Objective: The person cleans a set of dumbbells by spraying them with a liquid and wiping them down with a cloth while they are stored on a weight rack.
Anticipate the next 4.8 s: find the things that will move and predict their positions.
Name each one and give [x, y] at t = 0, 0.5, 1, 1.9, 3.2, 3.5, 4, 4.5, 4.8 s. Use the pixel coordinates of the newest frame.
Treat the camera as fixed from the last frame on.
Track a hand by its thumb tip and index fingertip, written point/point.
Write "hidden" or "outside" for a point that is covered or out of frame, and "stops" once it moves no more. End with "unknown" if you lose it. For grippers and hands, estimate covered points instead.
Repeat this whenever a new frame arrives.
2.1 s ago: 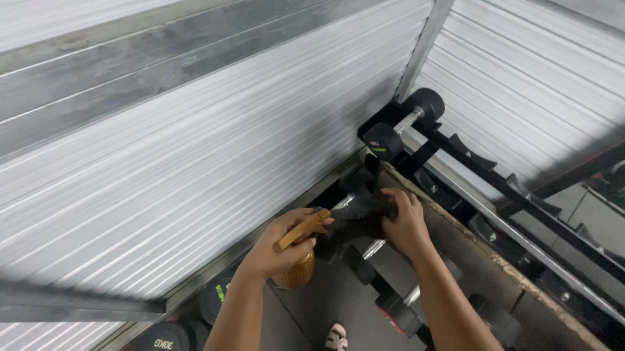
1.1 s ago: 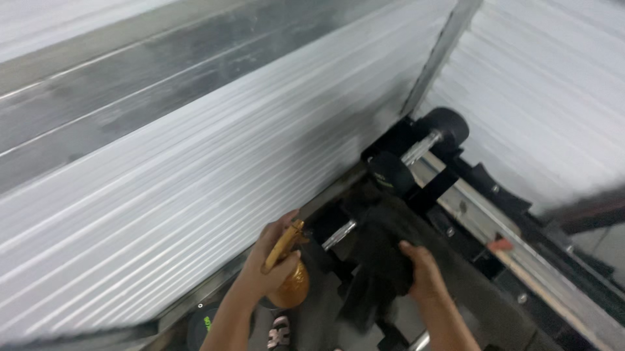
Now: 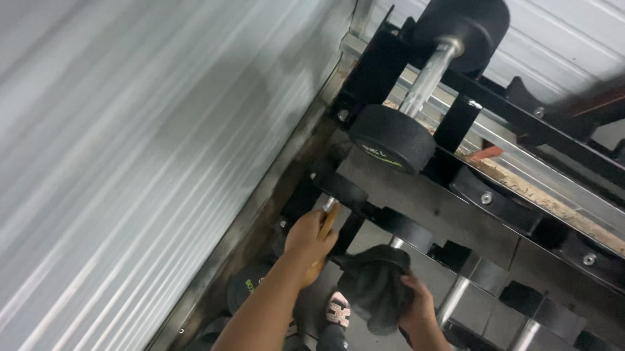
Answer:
amber spray bottle: [316, 252] [322, 250] [299, 244] [299, 242] [299, 242] [278, 261] [281, 262] [272, 278] [267, 277]
dark gray cloth: [376, 286] [384, 239] [333, 165] [367, 194] [334, 169] [378, 185] [317, 200] [321, 217] [299, 235]
left hand: [335, 232]/[328, 219] [334, 223]/[326, 213] [302, 232]/[297, 214] [301, 232]/[296, 212] [304, 232]/[298, 212] [284, 251]/[277, 232] [285, 247]/[278, 228] [277, 265]/[268, 247] [270, 262]/[264, 245]
right hand: [404, 278]/[397, 266] [381, 225]/[391, 212] [323, 179]/[321, 164] [355, 206]/[367, 193] [334, 199]/[326, 183] [366, 193]/[387, 178] [330, 220]/[322, 202] [341, 242]/[334, 227] [314, 268]/[307, 248]

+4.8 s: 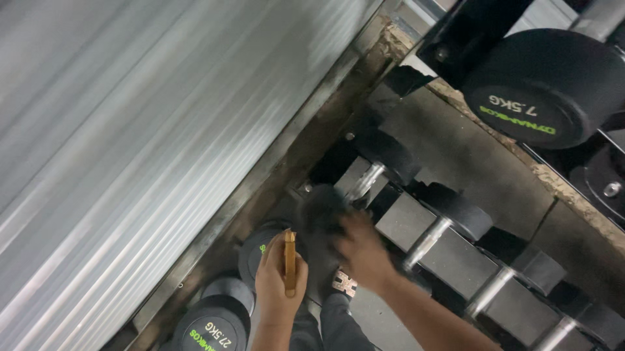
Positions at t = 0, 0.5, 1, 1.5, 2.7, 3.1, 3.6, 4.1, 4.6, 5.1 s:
amber spray bottle: [290, 271] [269, 281] [287, 279] [291, 280] [273, 261] [294, 226] [321, 159] [319, 157] [300, 183] [301, 190]
dark gray cloth: [324, 219] [331, 200] [333, 232] [365, 224] [325, 211] [348, 218] [401, 174] [377, 129] [368, 143] [365, 148]
left hand: [294, 253]/[287, 231] [278, 265]/[265, 242] [292, 263]/[285, 240] [296, 261]/[288, 239] [280, 246]/[269, 223] [303, 217]/[298, 187] [344, 161]/[346, 146] [351, 152]/[345, 148] [341, 178]/[335, 162] [340, 186]/[332, 170]
right hand: [340, 259]/[334, 236] [284, 213]/[287, 199] [335, 270]/[329, 257] [365, 223]/[360, 227] [309, 240]/[300, 215] [359, 240]/[360, 203] [417, 156]/[429, 137] [390, 148]/[384, 117] [364, 165]/[359, 162] [376, 172]/[365, 141]

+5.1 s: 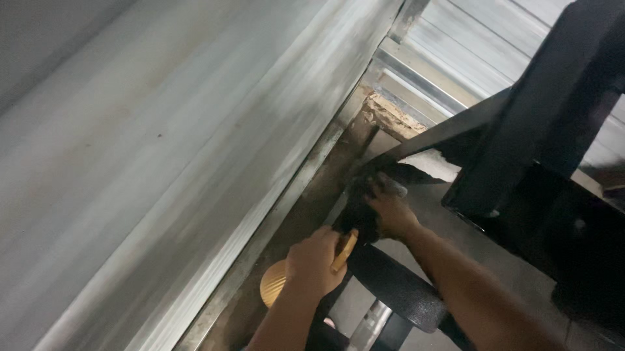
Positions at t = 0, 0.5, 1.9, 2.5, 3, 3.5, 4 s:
amber spray bottle: [298, 273] [303, 273] outside outside outside outside outside
dark gray cloth: [365, 205] [375, 207] [385, 256] [392, 258] [409, 268] [323, 346] [321, 307]
left hand: [343, 267]/[333, 245] [347, 267]/[338, 247] outside/[345, 328] outside outside outside outside
right hand: [380, 233]/[365, 197] [395, 225]/[373, 191] [371, 287]/[361, 253] [375, 293]/[380, 273] [411, 291]/[414, 277] outside [298, 345]/[290, 311]

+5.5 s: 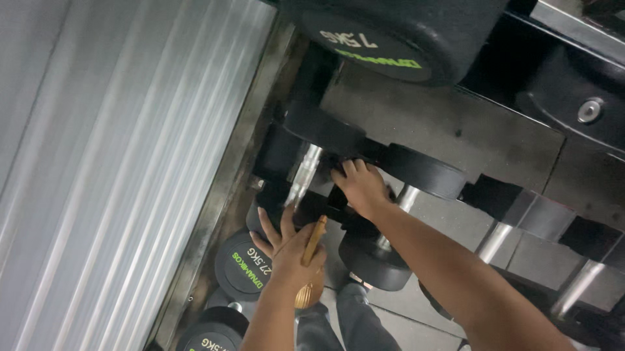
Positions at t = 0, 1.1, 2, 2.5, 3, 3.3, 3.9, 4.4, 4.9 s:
dark gray cloth: [350, 177] [347, 170] [364, 149] [362, 158] [361, 157] [368, 159] [364, 153] [373, 150] [393, 221]
right hand: [352, 198]/[339, 173] [349, 192]/[340, 170] [376, 155]/[380, 120] [360, 152]/[361, 125] [379, 138]/[363, 110] [374, 148]/[361, 127] [380, 132]/[370, 111] [399, 146]/[381, 127] [411, 245]/[418, 234]

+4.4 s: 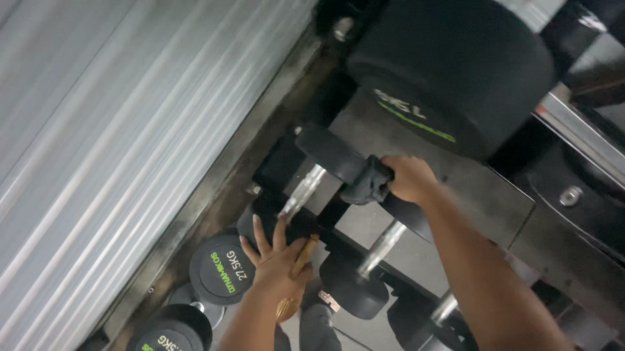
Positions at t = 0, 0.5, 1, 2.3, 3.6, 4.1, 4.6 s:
amber spray bottle: [293, 284] [295, 282] [352, 264] [306, 250] [287, 269] [289, 265] [280, 265]
dark gray cloth: [369, 181] [375, 255] [439, 294] [390, 213] [398, 221] [407, 212] [374, 206]
left hand: [310, 270]/[309, 245] [313, 269]/[310, 242] [379, 254]/[378, 237] [316, 241]/[324, 215] [300, 241]/[298, 215] [306, 235]/[296, 210] [298, 233]/[288, 207]
right hand: [395, 183]/[381, 162] [388, 281]/[396, 272] [486, 331]/[466, 298] [360, 228]/[375, 201] [352, 223]/[352, 198] [399, 216]/[414, 195] [374, 177]/[373, 168]

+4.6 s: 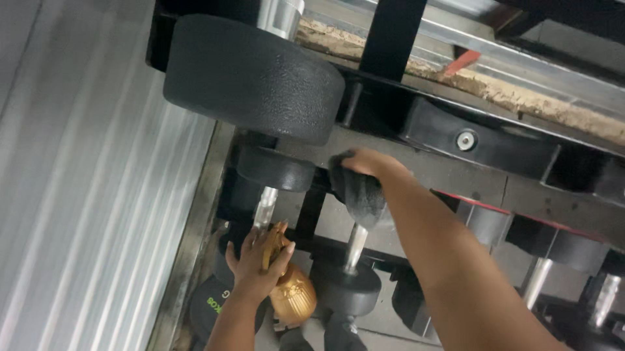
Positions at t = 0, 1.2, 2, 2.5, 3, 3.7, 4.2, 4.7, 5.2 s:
amber spray bottle: [288, 283] [299, 277] [298, 277] [303, 274] [303, 274] [289, 297] [266, 304] stops
dark gray cloth: [359, 190] [365, 252] [340, 256] [389, 238] [377, 231] [379, 296] [351, 258] [371, 274] [368, 275]
left hand: [292, 247]/[276, 226] [307, 249]/[297, 223] [306, 250]/[297, 222] [311, 249]/[300, 224] [312, 247]/[303, 222] [297, 290]/[307, 263] [282, 289]/[294, 264] [278, 293]/[291, 270] [279, 293]/[291, 271]
right hand: [347, 164]/[344, 156] [379, 269]/[387, 240] [334, 270]/[328, 247] [391, 221]/[406, 211] [380, 224]/[382, 226] [381, 319]/[383, 288] [302, 269]/[308, 250] [363, 303]/[364, 290] [351, 293]/[369, 278]

